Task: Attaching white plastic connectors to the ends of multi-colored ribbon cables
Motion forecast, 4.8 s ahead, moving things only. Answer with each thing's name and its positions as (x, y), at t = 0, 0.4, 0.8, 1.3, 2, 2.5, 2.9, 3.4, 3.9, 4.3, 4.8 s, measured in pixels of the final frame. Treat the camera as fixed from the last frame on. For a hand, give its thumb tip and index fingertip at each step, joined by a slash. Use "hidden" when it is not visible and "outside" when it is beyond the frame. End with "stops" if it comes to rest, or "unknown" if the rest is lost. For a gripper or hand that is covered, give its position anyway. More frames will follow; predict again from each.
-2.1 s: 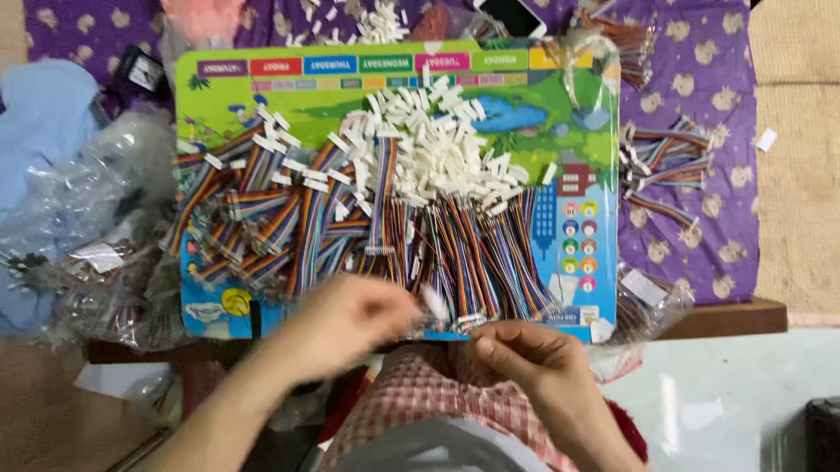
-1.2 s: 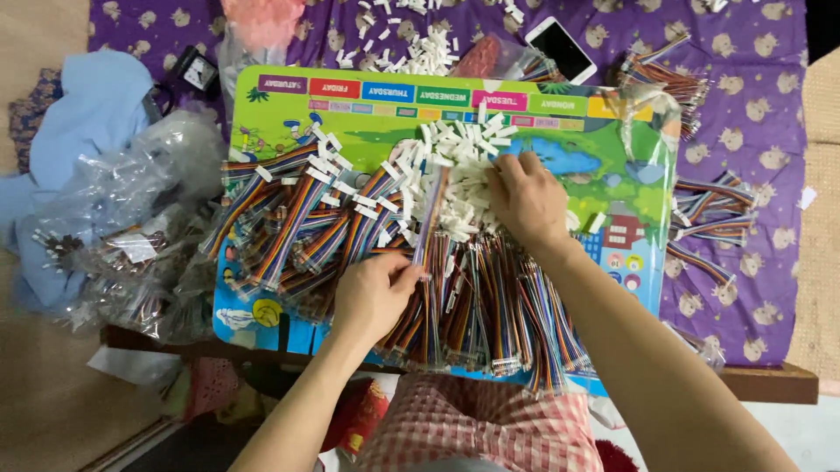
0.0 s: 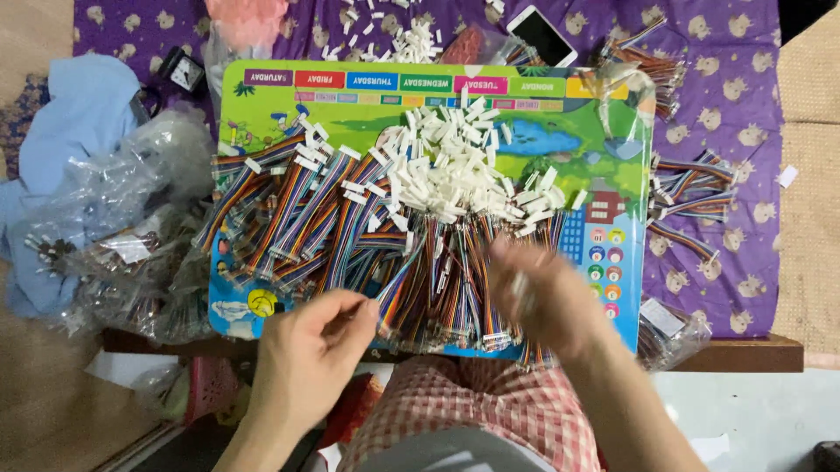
rainbow ribbon cable: (398, 278) (446, 282) (438, 298) (460, 369) (466, 395) (473, 374) (456, 416) (455, 421) (453, 416) (446, 425) (448, 418)
handful of white plastic connectors: (517, 288) (497, 397) (512, 395) (530, 396) (562, 398) (559, 407) (557, 414) (557, 422) (557, 424) (544, 399) (530, 359)
left hand: (375, 311)/(370, 326) (447, 373)/(442, 322) (458, 304)/(472, 323) (480, 307)/(493, 320) (520, 364)/(516, 380) (512, 370)/(502, 395) (503, 375)/(494, 404) (501, 378)/(506, 387) (501, 377)/(498, 395) (505, 380)/(511, 396) (510, 391)/(506, 411)
right hand: (495, 248)/(492, 254) (451, 364)/(479, 401) (454, 388)/(458, 413) (505, 406)/(493, 413) (528, 335)/(544, 396) (517, 334)/(549, 380) (515, 337)/(548, 402) (525, 340)/(558, 399) (527, 346)/(547, 407) (499, 352)/(491, 380) (525, 332)/(487, 293)

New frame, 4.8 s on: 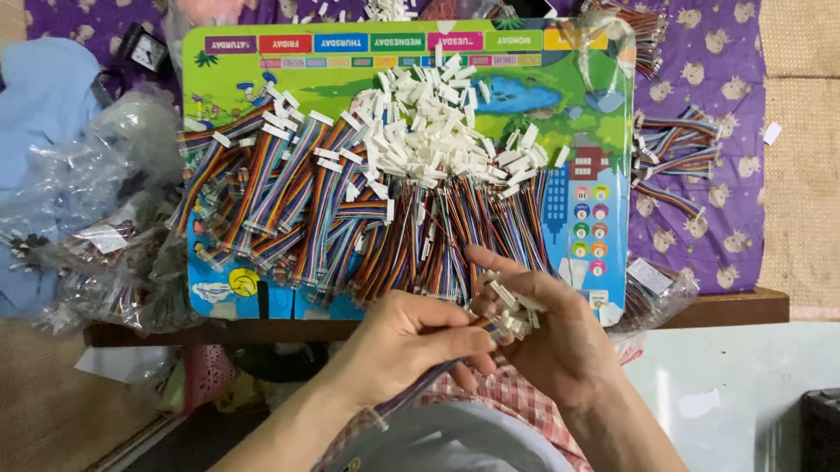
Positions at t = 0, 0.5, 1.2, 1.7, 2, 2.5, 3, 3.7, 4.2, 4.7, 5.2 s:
rainbow ribbon cable: (430, 372) (423, 358) (418, 367) (401, 361) (403, 361) (399, 360) (395, 361) (420, 347) (430, 332) (420, 322) (308, 187)
handful of white plastic connectors: (514, 312) (518, 322) (527, 345) (557, 354) (563, 355) (560, 353) (558, 350) (541, 334) (541, 334) (527, 341) hidden
white plastic connector: hidden (482, 285) (497, 316) (499, 326) (504, 331) (504, 332) (501, 326) (500, 329) (501, 320) (481, 309) (328, 136)
left hand: (493, 340)/(490, 361) (483, 324)/(483, 343) (489, 342)/(481, 367) (477, 346)/(469, 361) (479, 349)/(474, 364) (479, 352)/(467, 367) (479, 346)/(464, 357) (476, 335)/(466, 363) (474, 334)/(460, 357) (466, 321)/(459, 345) (315, 155)/(308, 141)
right hand: (507, 285)/(468, 251) (500, 287)/(479, 274) (495, 314)/(479, 313) (511, 330)/(494, 315) (511, 335)/(501, 318) (507, 337)/(497, 330) (503, 334)/(499, 326) (491, 334)/(492, 335) (496, 330)/(498, 319) (484, 314)/(479, 310) (585, 278)/(586, 286)

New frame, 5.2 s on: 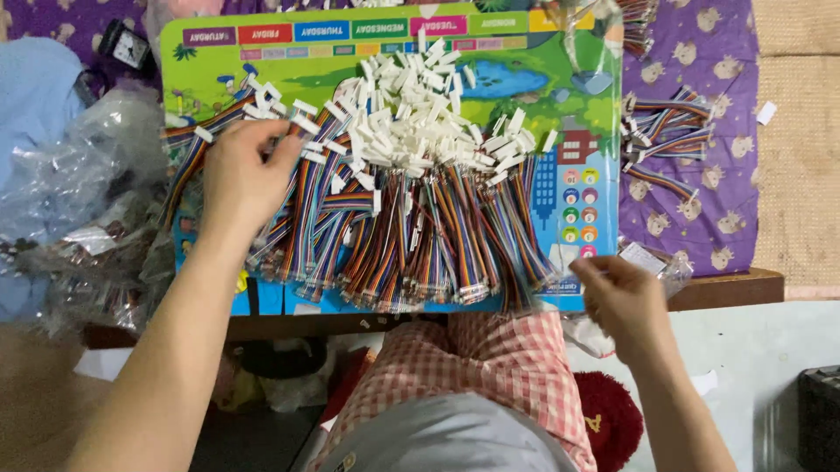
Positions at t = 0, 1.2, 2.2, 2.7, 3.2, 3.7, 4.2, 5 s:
rainbow ribbon cable: (520, 233) (482, 243) (449, 360) (444, 359) (442, 355) (435, 360) (403, 354) (392, 346)
handful of white plastic connectors: hidden hidden (566, 352) (543, 320) (534, 338) (554, 332) (566, 339) (563, 330)
white plastic connector: hidden hidden hidden hidden hidden (500, 313) (510, 331) (502, 327)
left hand: (296, 146)/(289, 131) (496, 238)/(516, 244) (520, 309)/(530, 303) (505, 344)/(505, 363) (501, 334)/(507, 349) (505, 348)/(509, 357) (487, 352)/(475, 372) (480, 348)/(460, 363)
right hand: (575, 262)/(577, 270) (503, 329)/(520, 363) (517, 279)/(522, 322) (532, 294)/(506, 273) (512, 326)/(497, 299) (517, 331)/(502, 315) (523, 345)/(497, 324) (510, 342)/(498, 326)

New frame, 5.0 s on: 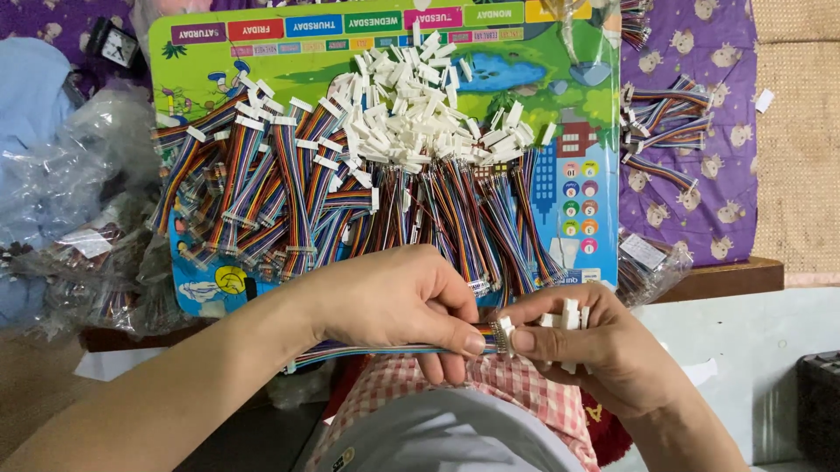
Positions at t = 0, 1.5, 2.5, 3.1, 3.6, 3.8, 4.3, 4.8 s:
rainbow ribbon cable: (394, 349) (437, 313) (295, 186) stops
rainbow ribbon cable: hidden hidden (509, 239) (513, 246) (509, 228) (518, 227) (491, 277) (521, 361)
handful of white plastic connectors: (566, 328) (538, 316) (547, 303) (555, 322) (566, 348) (570, 351) (572, 364) (593, 326)
white plastic connector: (505, 329) (488, 296) (304, 122) stops
left hand: (482, 349)/(463, 364) (476, 312)/(440, 329) (439, 241)/(445, 226) (498, 303)/(501, 305) (527, 306)/(523, 332) (527, 308)/(548, 309) (468, 198)/(491, 193) (539, 319)/(549, 328)
right hand: (512, 341)/(500, 325) (492, 310)/(490, 302) (526, 302)/(541, 300) (526, 304)/(536, 310) (525, 311)/(542, 351) (526, 316)/(547, 349) (508, 361)/(499, 379) (540, 284)/(516, 304)

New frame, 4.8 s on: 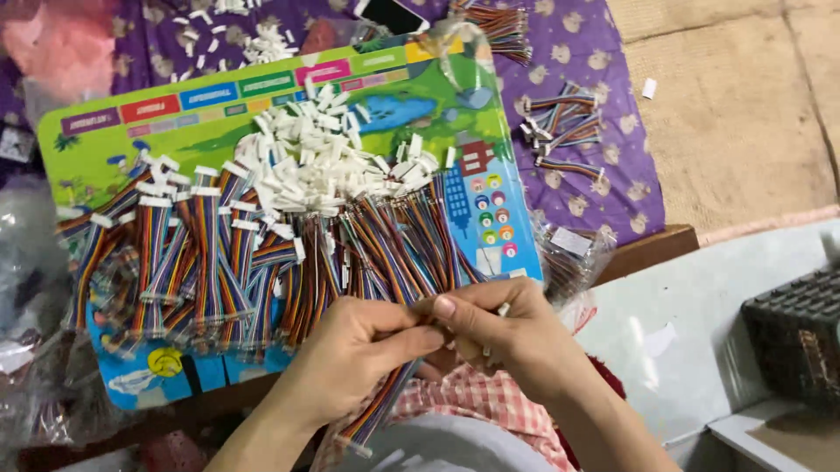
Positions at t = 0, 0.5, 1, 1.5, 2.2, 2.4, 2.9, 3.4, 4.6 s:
rainbow ribbon cable: (391, 387) (417, 359) (366, 368) (352, 371) (348, 366) (353, 360) (353, 343) (361, 366) (303, 377)
handful of white plastic connectors: (493, 330) (487, 332) (481, 334) (472, 338) (470, 355) (469, 342) (469, 324) (471, 345) (489, 343)
white plastic connector: hidden hidden hidden hidden hidden hidden hidden (429, 306) (436, 333)
left hand: (443, 336)/(458, 342) (428, 320)/(424, 350) (426, 324)/(431, 351) (419, 334)/(422, 351) (412, 327)/(419, 346) (418, 335)/(423, 345) (405, 326)/(417, 338) (424, 347)/(432, 359) (405, 361)/(398, 377)
right hand: (438, 303)/(425, 326) (445, 288)/(453, 329) (442, 288)/(462, 350) (431, 292)/(454, 352) (434, 295)/(458, 360) (424, 301)/(454, 350) (461, 303)/(431, 286) (438, 312)/(436, 305) (445, 342)/(428, 330)

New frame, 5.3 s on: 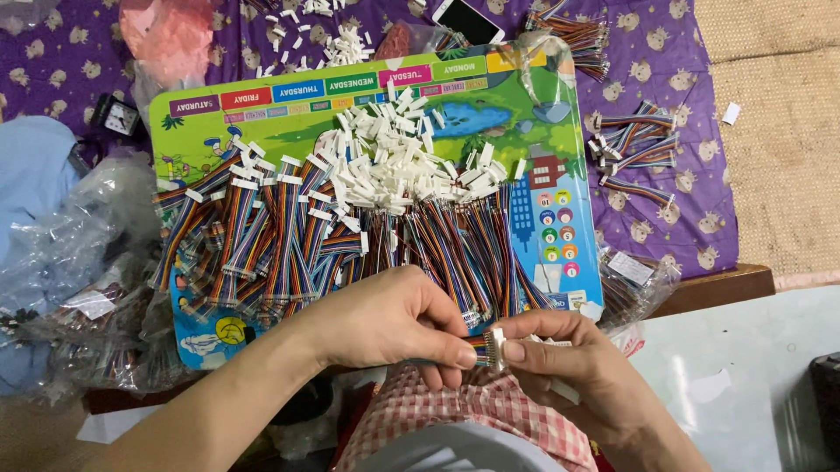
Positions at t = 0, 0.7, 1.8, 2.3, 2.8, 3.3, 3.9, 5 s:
rainbow ribbon cable: (409, 361) (419, 353) (427, 327) (419, 332) (279, 259) stops
rainbow ribbon cable: hidden hidden hidden hidden (502, 268) (502, 268) (488, 267) (466, 358)
handful of white plastic connectors: (556, 364) (544, 346) (526, 345) (520, 352) hidden hidden hidden hidden
white plastic connector: (497, 342) (492, 336) (480, 314) (470, 320) (365, 250) (285, 197) stops
left hand: (474, 361)/(466, 374) (470, 356)/(460, 366) (473, 335)/(462, 361) (459, 343)/(448, 363) (317, 226)/(318, 218) (362, 243)/(362, 228) (513, 333)/(468, 364) (502, 322)/(500, 340)
right hand: (507, 351)/(495, 339) (493, 347)/(486, 339) (483, 331)/(481, 331) (475, 336)/(475, 334) (544, 291)/(525, 319) (511, 319)/(524, 317) (507, 342)/(521, 351) (531, 306)/(504, 308)

